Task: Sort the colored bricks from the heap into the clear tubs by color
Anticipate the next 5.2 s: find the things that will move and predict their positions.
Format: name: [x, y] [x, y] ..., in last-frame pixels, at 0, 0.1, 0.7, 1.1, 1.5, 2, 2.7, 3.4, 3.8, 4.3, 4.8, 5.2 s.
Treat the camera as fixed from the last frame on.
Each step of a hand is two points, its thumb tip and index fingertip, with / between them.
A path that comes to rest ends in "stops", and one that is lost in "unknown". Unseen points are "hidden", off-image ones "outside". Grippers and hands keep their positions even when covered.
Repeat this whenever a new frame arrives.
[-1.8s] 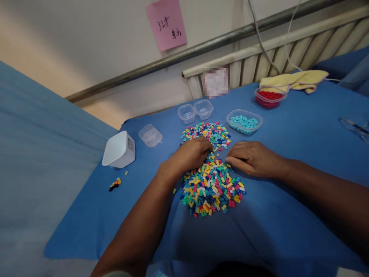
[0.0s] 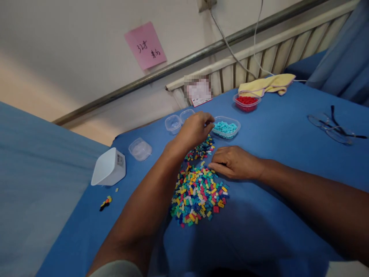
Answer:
small light blue brick: hidden hidden hidden hidden hidden hidden [208, 155] [218, 118] hidden hidden hidden hidden
left hand: [212, 125]/[214, 123] [207, 141]/[210, 143] [201, 169]/[206, 169] [200, 170]/[205, 168] [202, 171]/[207, 170] [209, 154]/[212, 155] [203, 158]/[207, 156] [216, 123]/[218, 115] [195, 151]/[206, 150] [191, 149]/[202, 141] [185, 163]/[193, 162] [182, 164]/[191, 160]
right hand: [209, 167]/[219, 171] [209, 165]/[219, 170] [212, 163]/[215, 167] [215, 158]/[217, 162] [215, 163]/[224, 165] [215, 160]/[223, 162] [214, 159]/[223, 162] [215, 159]/[225, 163] [213, 159]/[204, 150] [215, 156]/[207, 149] [215, 163]/[212, 164] [214, 161]/[200, 155]

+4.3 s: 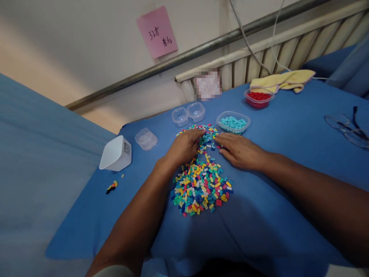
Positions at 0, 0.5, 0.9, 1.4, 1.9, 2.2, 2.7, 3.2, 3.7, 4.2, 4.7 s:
left hand: [196, 142]/[207, 135] [189, 155]/[197, 155] [185, 156]/[195, 153] [183, 158]/[190, 160] [188, 157]/[193, 157] [190, 157]/[191, 157] [186, 154]/[191, 151] [194, 152]/[198, 151] [191, 156]/[196, 157] [198, 153]/[201, 154] [200, 147]/[203, 145]
right hand: [220, 150]/[212, 143] [219, 157]/[216, 158] [218, 155]/[204, 148] [216, 157]/[200, 154] [220, 152]/[209, 149] [217, 161]/[210, 159] [217, 167]/[216, 169] [214, 152]/[210, 153] [220, 154]/[214, 155] [226, 146]/[220, 147] [242, 118]/[235, 112]

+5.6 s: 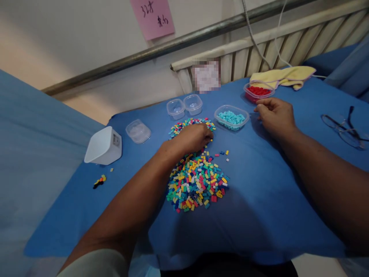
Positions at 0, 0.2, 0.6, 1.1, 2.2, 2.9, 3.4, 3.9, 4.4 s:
small light blue brick: hidden hidden hidden hidden hidden hidden hidden [197, 140] [225, 106]
left hand: [207, 141]/[211, 143] [199, 133]/[200, 133] [194, 141]/[194, 142] [194, 138]/[193, 139] [195, 144]/[196, 143] [186, 148]/[192, 148] [194, 149]/[197, 154] [196, 140]/[199, 141] [221, 108]/[226, 105]
right hand: [257, 108]/[255, 105] [258, 108]/[254, 106] [257, 108]/[254, 107] [256, 111]/[253, 108] [257, 111]/[252, 108] [256, 112]/[253, 109] [256, 111]/[252, 109] [254, 111]/[250, 109] [252, 110]/[248, 109]

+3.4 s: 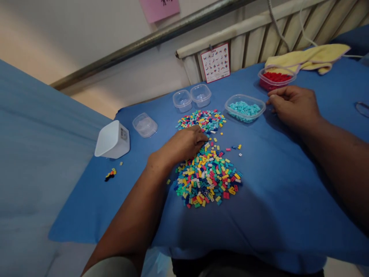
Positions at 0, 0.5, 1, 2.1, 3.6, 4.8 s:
small light blue brick: hidden [205, 133] [236, 95] hidden hidden hidden
left hand: [202, 142]/[205, 147] [204, 132]/[207, 133] [232, 97]/[237, 93] [224, 110]/[231, 108] [201, 141]/[208, 139] [209, 131]/[210, 126]
right hand: [271, 100]/[266, 97] [270, 99]/[265, 97] [268, 99]/[262, 98] [266, 100]/[261, 99] [266, 103]/[261, 101] [264, 103]/[259, 102]

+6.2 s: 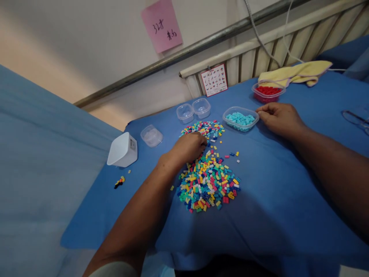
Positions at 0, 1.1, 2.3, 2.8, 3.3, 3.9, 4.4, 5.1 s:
left hand: [202, 147]/[206, 148] [210, 147]/[211, 145] [197, 142]/[202, 142] [194, 150]/[203, 149] [184, 149]/[194, 145] [187, 147]/[194, 140] [172, 144]/[183, 151] [174, 144]/[186, 153]
right hand: [260, 115]/[256, 114] [258, 114]/[254, 113] [264, 109]/[259, 107] unknown

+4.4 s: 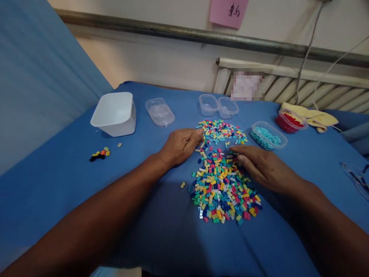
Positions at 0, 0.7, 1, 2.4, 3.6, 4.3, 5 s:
small light blue brick: hidden hidden hidden hidden hidden [214, 143] [261, 123]
left hand: [202, 131]/[202, 144] [205, 132]/[205, 147] [206, 132]/[205, 148] [198, 122]/[203, 141] [200, 125]/[203, 142] [201, 126]/[203, 143] [208, 147]/[209, 148]
right hand: [239, 160]/[225, 149] [240, 176]/[227, 159] [230, 159]/[222, 149] [229, 152]/[227, 151] [212, 147]/[212, 146] [218, 148]/[215, 147] [260, 127]/[260, 125]

